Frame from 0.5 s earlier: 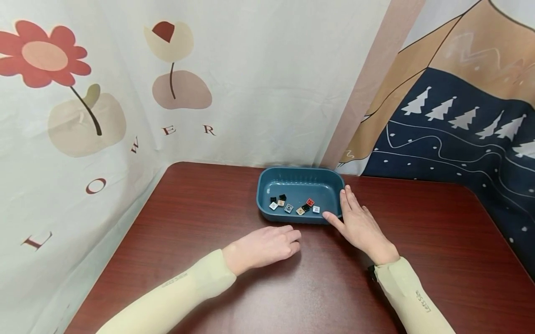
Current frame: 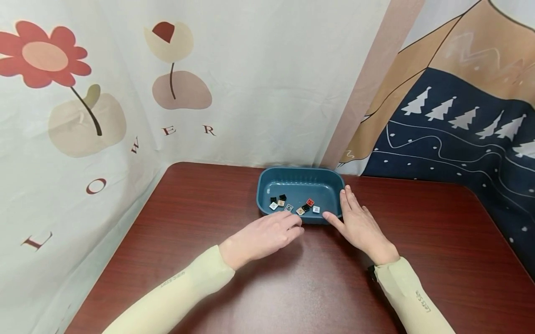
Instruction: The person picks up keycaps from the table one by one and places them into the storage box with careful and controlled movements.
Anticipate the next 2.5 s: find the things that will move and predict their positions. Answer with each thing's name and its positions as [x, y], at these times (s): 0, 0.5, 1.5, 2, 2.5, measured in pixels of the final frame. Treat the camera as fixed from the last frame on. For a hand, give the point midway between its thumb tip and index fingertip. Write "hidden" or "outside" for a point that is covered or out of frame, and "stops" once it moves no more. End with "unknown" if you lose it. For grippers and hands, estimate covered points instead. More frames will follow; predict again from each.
left hand: [288, 231] [290, 216] [290, 198] [291, 198] unknown

